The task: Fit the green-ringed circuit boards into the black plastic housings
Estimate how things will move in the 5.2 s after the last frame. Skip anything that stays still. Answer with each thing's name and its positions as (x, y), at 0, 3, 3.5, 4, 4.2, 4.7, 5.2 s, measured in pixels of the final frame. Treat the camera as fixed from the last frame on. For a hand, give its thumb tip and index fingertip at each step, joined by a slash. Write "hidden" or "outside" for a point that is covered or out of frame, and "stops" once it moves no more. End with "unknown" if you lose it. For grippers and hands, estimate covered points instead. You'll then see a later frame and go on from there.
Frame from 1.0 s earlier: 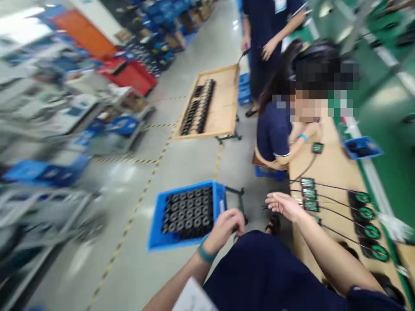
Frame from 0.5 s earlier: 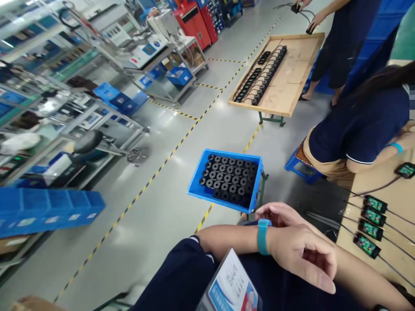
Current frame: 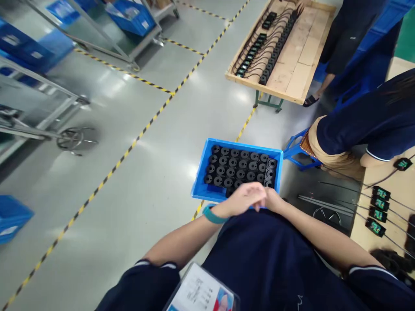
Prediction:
left hand: (259, 206)/(254, 199) outside outside unknown

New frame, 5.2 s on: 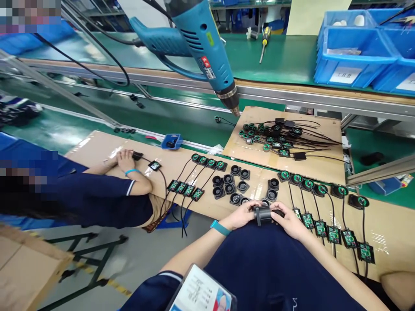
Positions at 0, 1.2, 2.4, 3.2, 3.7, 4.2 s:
stack of black plastic housings: (263, 215) (264, 177) hidden hidden hidden hidden
small clear plastic bag: (216, 150) (216, 150) (216, 150) (216, 150) (216, 149) (246, 165)
left hand: (262, 215)/(262, 210) (262, 182)/(262, 177) (246, 178)/(250, 180) unknown
right hand: (272, 213)/(270, 209) (270, 179)/(274, 184) (252, 172)/(257, 174) unknown

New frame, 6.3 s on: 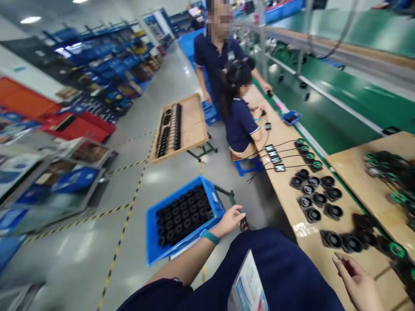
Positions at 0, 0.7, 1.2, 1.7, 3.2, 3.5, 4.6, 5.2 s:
stack of black plastic housings: hidden (201, 200) (203, 210) (192, 207) (398, 298) (401, 307) (362, 274) (342, 267)
left hand: (245, 213)/(243, 209) (206, 212)/(207, 203) (207, 215)/(206, 215) (193, 205)/(194, 205) unknown

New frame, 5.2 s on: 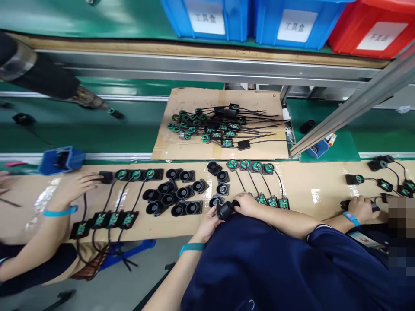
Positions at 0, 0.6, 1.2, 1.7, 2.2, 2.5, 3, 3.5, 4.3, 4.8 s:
stack of black plastic housings: (225, 210) (196, 219) (199, 215) hidden hidden hidden hidden hidden hidden hidden
housed green-ringed board with cable: (232, 164) (232, 164) (232, 164) (235, 164) (235, 163) (235, 164) (235, 164) (237, 164) (279, 164) (275, 165)
housed green-ringed board with cable: (244, 165) (244, 165) (244, 165) (246, 165) (245, 165) (246, 166) (244, 167) (247, 167) (290, 171) (289, 170)
housed green-ringed board with cable: (256, 167) (256, 167) (254, 165) (256, 167) (257, 167) (270, 171) (299, 175) (309, 171) stops
housed green-ringed board with cable: (268, 168) (268, 168) (264, 164) (268, 169) (268, 169) (280, 175) (309, 182) (319, 180) stops
left hand: (225, 214)/(224, 207) (195, 231)/(193, 227) (199, 223)/(198, 223) (235, 172)/(243, 160) (239, 169)/(246, 164) (240, 170)/(245, 166) (239, 170)/(242, 168) (241, 168)/(249, 162) (286, 169)/(291, 168) (151, 196)/(141, 189)
right hand: (232, 209)/(233, 202) (230, 207)/(226, 197) (250, 173)/(256, 160) (258, 173)/(263, 164) (254, 169)/(261, 167) (266, 172)/(274, 171) (297, 174)/(303, 176) (249, 202)/(258, 187) (277, 197)/(285, 192) unknown

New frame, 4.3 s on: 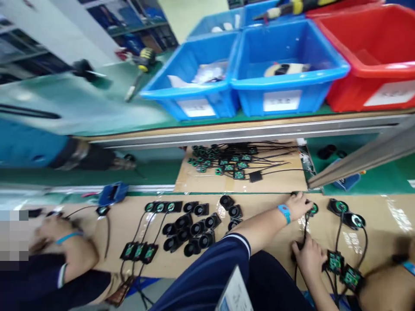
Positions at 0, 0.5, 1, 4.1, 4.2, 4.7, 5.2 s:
bunch of three housed boards with cables: (160, 207) (160, 207) (154, 207) (133, 202) stops
green-ringed circuit board with cable: hidden hidden hidden (251, 263) (250, 259) (244, 242) (202, 267)
black plastic housing: hidden hidden hidden (210, 256) (210, 256) (212, 247) (209, 261)
left hand: (306, 207)/(313, 205) (168, 234)/(161, 226) (149, 244)/(141, 235) unknown

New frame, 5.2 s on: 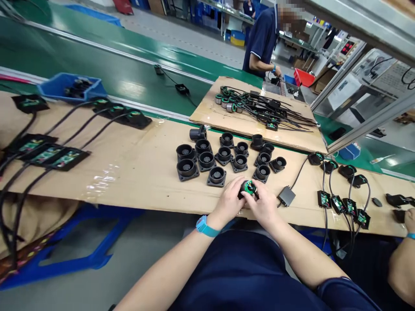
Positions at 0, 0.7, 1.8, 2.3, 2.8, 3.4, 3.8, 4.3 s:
green-ringed circuit board with cable: (248, 187) (243, 188) (248, 192) (309, 170) (309, 157) hidden hidden hidden
black plastic housing: (246, 192) (241, 191) (243, 195) (298, 173) (309, 159) hidden hidden hidden
green-ringed circuit board with cable: hidden hidden hidden hidden hidden (231, 105) (230, 108) (337, 149)
black plastic housing: (278, 164) (278, 164) (278, 164) hidden hidden hidden hidden (275, 181)
left hand: (243, 194)/(248, 179) (247, 203)/(243, 178) (246, 199)/(247, 185) (297, 176)/(301, 173) (302, 164)/(304, 154) (285, 187)/(283, 187) unknown
right hand: (244, 192)/(247, 179) (241, 194)/(241, 184) (285, 210)/(280, 194) (347, 220)/(342, 218) (308, 207)/(310, 199) (237, 114)/(237, 104) (228, 111)/(232, 103) (336, 154)/(336, 139)

